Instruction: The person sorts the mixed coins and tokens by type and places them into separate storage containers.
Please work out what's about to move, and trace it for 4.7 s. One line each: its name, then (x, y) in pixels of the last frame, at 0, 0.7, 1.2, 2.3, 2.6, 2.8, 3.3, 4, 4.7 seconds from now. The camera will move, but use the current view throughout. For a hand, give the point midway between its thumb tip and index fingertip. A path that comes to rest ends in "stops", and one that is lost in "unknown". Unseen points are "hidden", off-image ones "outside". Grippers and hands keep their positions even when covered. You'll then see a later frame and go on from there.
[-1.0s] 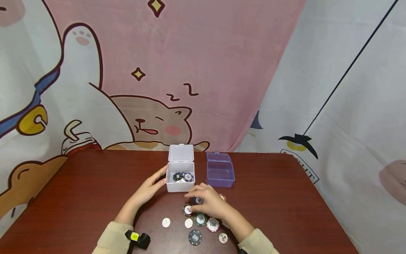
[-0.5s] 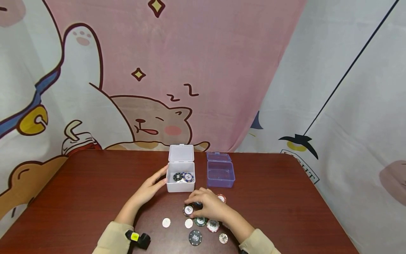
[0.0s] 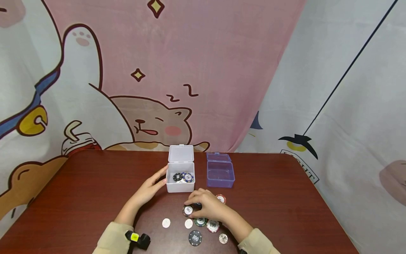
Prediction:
dark brown poker chip: (188, 210) (188, 210) (189, 209) (187, 194) (187, 187) (187, 183) (187, 178) (186, 172) (187, 176)
right hand: (191, 211) (191, 212) (191, 210) (190, 196) (188, 189) (189, 185) (189, 179) (189, 174) (189, 173)

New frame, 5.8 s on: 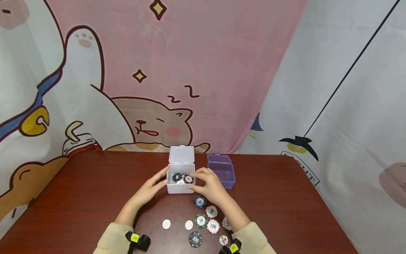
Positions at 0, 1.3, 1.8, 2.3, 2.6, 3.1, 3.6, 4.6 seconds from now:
blue poker chip: (200, 202) (200, 202) (200, 202) (200, 203) (200, 202) (200, 200) (198, 193) (191, 176)
right hand: (193, 182) (199, 201) (201, 202) (201, 204) (201, 203) (201, 200) (200, 194) (192, 177)

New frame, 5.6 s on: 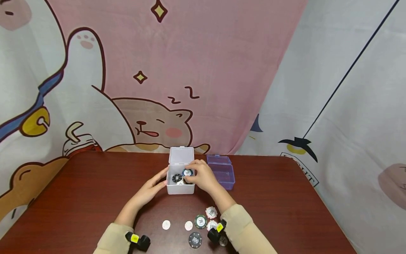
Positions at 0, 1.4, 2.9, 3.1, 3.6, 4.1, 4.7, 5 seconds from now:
right hand: (189, 173) (194, 182) (201, 215) (201, 219) (202, 224) (202, 225) (201, 221) (201, 217)

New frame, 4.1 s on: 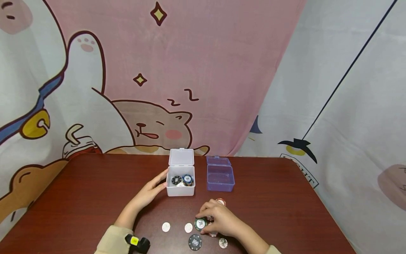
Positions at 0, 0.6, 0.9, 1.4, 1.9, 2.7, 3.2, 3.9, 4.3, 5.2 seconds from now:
green poker chip: (200, 224) (200, 221) (199, 217) (196, 206) (192, 194) (188, 180) (188, 176) (188, 179) stops
right hand: (202, 227) (201, 223) (201, 219) (198, 207) (194, 195) (191, 181) (190, 178) (189, 176) (191, 178) (200, 193)

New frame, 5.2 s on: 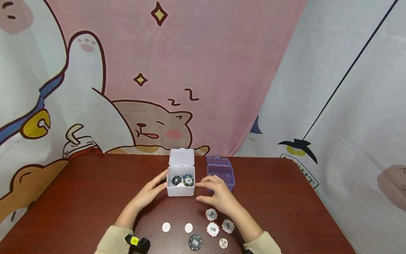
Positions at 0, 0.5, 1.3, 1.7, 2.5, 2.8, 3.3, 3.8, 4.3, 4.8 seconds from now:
white 100 poker chip: (211, 214) (211, 214) (211, 214) (211, 214) (211, 215) (210, 215) (208, 212) (202, 206) (195, 196) (189, 184)
right hand: (200, 193) (206, 203) (213, 214) (215, 215) (213, 217) (214, 218) (211, 214) (205, 209) (198, 199) (192, 187)

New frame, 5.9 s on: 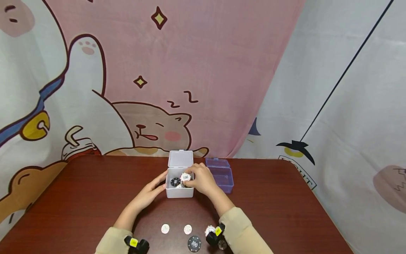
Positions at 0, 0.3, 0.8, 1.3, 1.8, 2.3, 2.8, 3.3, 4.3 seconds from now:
white 100 poker chip: (209, 230) (209, 230) (209, 230) (209, 230) (209, 230) (209, 230) (211, 232) (210, 231) (204, 215)
right hand: (188, 180) (188, 178) (194, 181) (198, 196) (204, 215) (210, 228) (213, 235) (213, 233) (206, 217)

